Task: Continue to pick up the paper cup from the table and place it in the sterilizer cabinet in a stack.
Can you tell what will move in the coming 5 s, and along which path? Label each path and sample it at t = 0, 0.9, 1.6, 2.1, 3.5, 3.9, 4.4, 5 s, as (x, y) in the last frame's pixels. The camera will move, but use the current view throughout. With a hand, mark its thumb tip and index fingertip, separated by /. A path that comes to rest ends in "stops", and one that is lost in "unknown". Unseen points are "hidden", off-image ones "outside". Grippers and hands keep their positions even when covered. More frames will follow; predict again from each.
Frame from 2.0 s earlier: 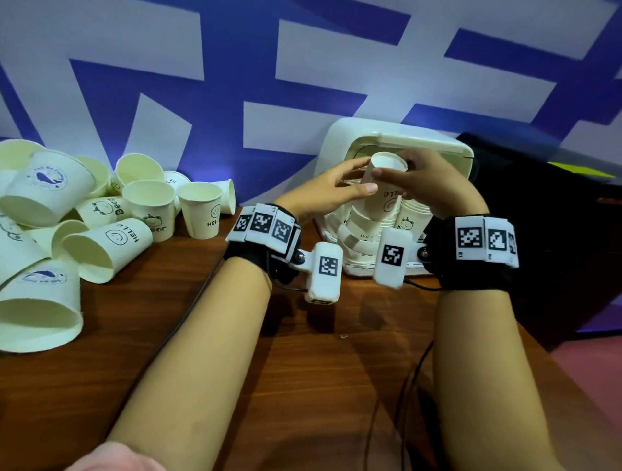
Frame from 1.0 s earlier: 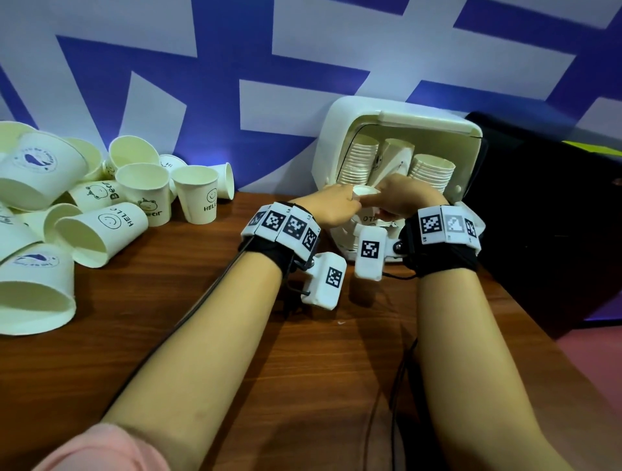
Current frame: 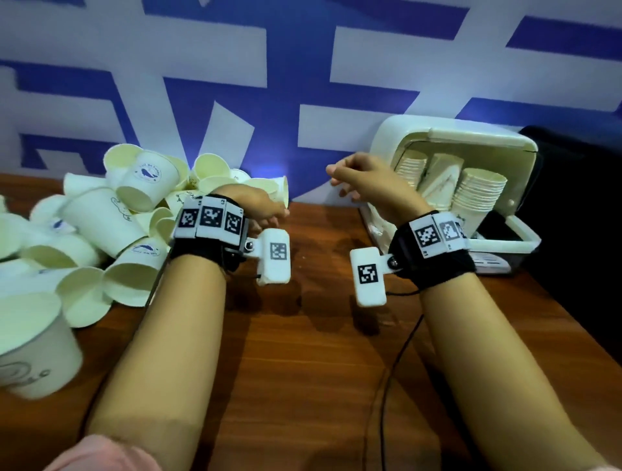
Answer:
white HELLO paper cup: (262, 190) (258, 193) (272, 204) (305, 173) (426, 180) (426, 199) (417, 212) (408, 211)
left hand: (288, 214)/(273, 232) (276, 215)/(270, 215) (280, 206)/(264, 206) (306, 169)/(288, 182) (418, 160)/(418, 162) (410, 186)/(428, 169) (408, 207)/(410, 220) (410, 182)/(413, 189)
right hand: (327, 165)/(331, 175) (273, 213)/(271, 208) (279, 205)/(273, 210) (309, 163)/(316, 192) (439, 148)/(428, 166) (440, 171)/(432, 188) (422, 200)/(424, 214) (440, 167)/(445, 186)

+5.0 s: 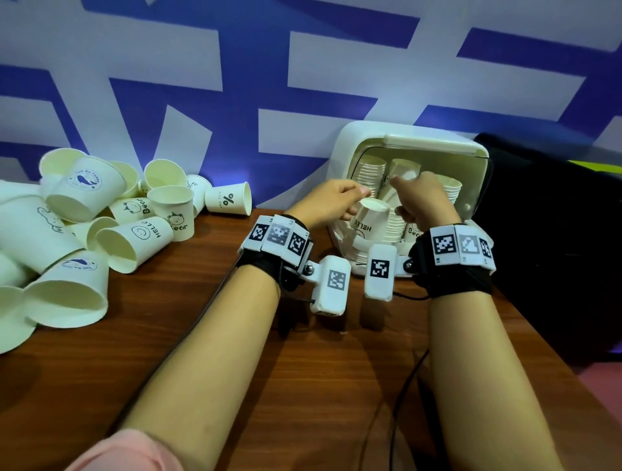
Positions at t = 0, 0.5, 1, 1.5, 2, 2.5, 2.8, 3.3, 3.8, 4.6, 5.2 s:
paper cup with percent sign: (228, 199) (228, 199) (228, 199) (226, 204) (263, 183) (367, 160) (387, 169) (375, 193) (370, 214) (363, 218) (363, 218)
left hand: (365, 187)/(370, 195) (259, 179)/(260, 180) (229, 194)/(235, 200) (221, 198)/(226, 202) (256, 176)/(262, 185) (357, 165)/(355, 133) (375, 177)/(379, 138) (368, 197)/(371, 166) (367, 213)/(364, 194) (347, 180)/(351, 174) (176, 166)/(188, 172)
right hand: (395, 173)/(400, 191) (311, 169)/(321, 182) (242, 190)/(250, 172) (225, 189)/(244, 170) (251, 181)/(277, 159) (357, 189)/(378, 139) (374, 192)/(396, 151) (366, 206)/(384, 175) (358, 228)/(376, 207) (365, 162)/(380, 161) (179, 158)/(203, 156)

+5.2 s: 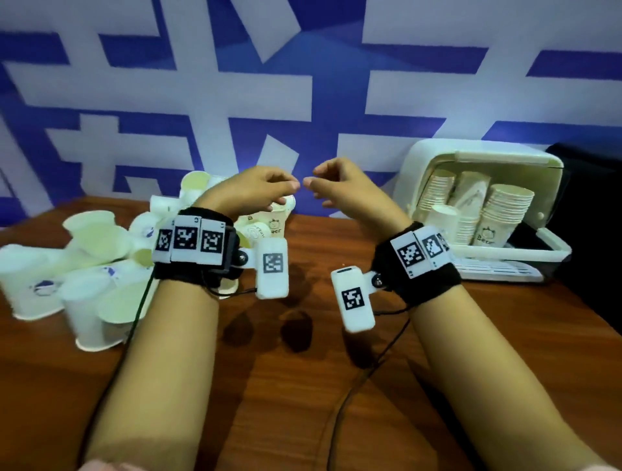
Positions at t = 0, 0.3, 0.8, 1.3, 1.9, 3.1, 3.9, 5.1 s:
HELLO smiley paper cup: (254, 234) (254, 234) (265, 232) (281, 235) (416, 183) (446, 220) hidden (439, 228)
paper cup with blue whale logo: (218, 199) (218, 199) (218, 199) (218, 199) (218, 199) (218, 199) (218, 199) (241, 192)
left hand: (299, 182)/(303, 186) (268, 200)/(266, 206) (271, 225)/(260, 230) (286, 218)/(275, 214) (407, 199)/(406, 165) (446, 232)/(438, 200) (342, 171)/(342, 167) (238, 186)/(230, 191)
right hand: (302, 176)/(315, 174) (273, 199)/(278, 208) (271, 219)/(268, 242) (286, 220)/(287, 228) (406, 196)/(428, 169) (436, 228)/(446, 210) (397, 190)/(414, 181) (244, 193)/(245, 188)

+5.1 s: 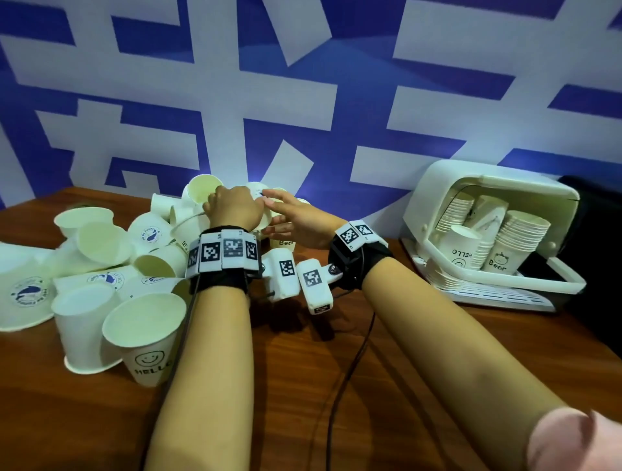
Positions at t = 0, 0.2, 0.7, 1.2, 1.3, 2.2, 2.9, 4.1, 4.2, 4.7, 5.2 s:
paper cup with blue whale logo: (257, 199) (286, 199) (401, 209) (489, 206) (496, 207) (488, 209) (471, 233) (464, 242) stops
left hand: (256, 193)/(244, 197) (285, 189)/(282, 190) (394, 213)/(390, 190) (484, 214)/(479, 188) (491, 215)/(485, 186) (488, 221)/(487, 179) (474, 239)/(471, 209) (462, 249)/(460, 219) (459, 241)/(458, 221) (419, 215)/(425, 211) (350, 204)/(354, 205)
right hand: (264, 202)/(262, 195) (291, 198)/(290, 188) (392, 224)/(403, 190) (482, 218)/(496, 182) (492, 218)/(504, 181) (484, 206)/(498, 183) (462, 221)/(474, 208) (450, 234)/(469, 219) (454, 226)/(478, 216) (432, 197)/(442, 200) (386, 199)/(395, 207)

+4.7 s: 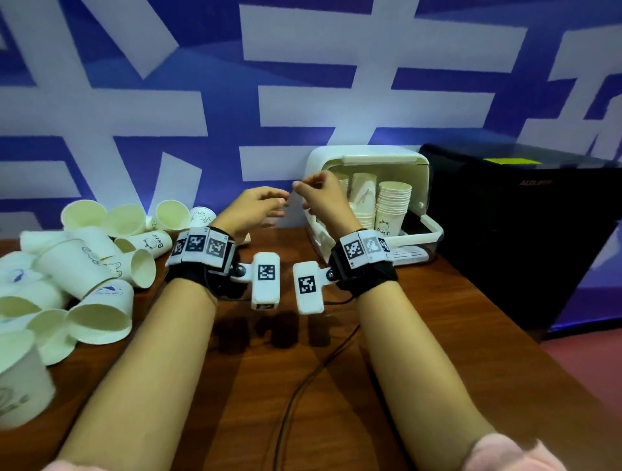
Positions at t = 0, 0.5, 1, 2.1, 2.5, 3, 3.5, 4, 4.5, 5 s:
white Bear paper cup: (225, 232) (225, 232) (223, 232) (234, 246) (254, 231) (325, 188) (353, 181) (351, 180) (346, 199) (347, 212)
left hand: (282, 201)/(290, 196) (221, 202)/(225, 203) (212, 221)/(209, 227) (225, 230)/(233, 240) (248, 212)/(252, 219) (309, 166)/(318, 172) (342, 164)/(348, 158) (347, 176)/(346, 158) (339, 193)/(339, 176) (346, 208)/(340, 193)
right hand: (294, 182)/(303, 183) (257, 192)/(262, 197) (236, 228)/(229, 205) (240, 261)/(245, 234) (248, 246)/(265, 229) (309, 198)/(322, 183) (343, 194)/(353, 160) (339, 196)/(352, 165) (335, 205)/(350, 183) (338, 218)/(350, 203)

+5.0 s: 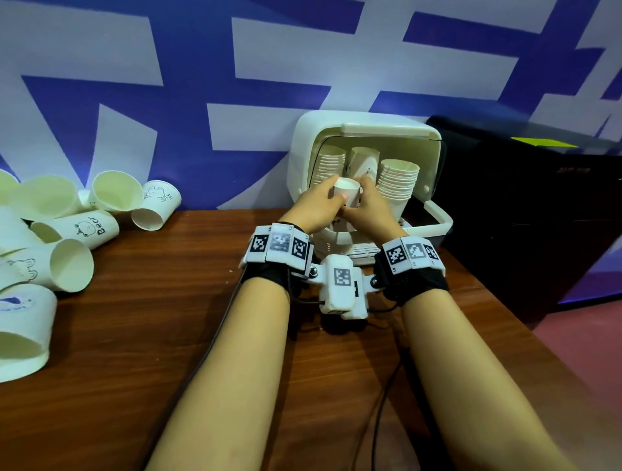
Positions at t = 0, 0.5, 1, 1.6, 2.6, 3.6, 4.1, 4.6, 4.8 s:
paper cup with animal drawing: (155, 205) (155, 205) (155, 205) (155, 205) (148, 202) (192, 205) (261, 163) (347, 148) (350, 155)
left hand: (344, 192)/(336, 172) (342, 202)/(335, 174) (343, 204)/(333, 172) (264, 183)/(261, 185) (146, 204)/(139, 213) (178, 196)/(183, 200) (244, 155)/(247, 140) (334, 155)/(333, 123) (341, 163)/(337, 125)
right hand: (333, 203)/(347, 184) (334, 211)/(349, 187) (321, 209)/(358, 180) (286, 176)/(307, 161) (147, 235)/(167, 198) (169, 214)/(197, 193) (252, 180)/(265, 136) (341, 170)/(348, 121) (340, 172)/(352, 126)

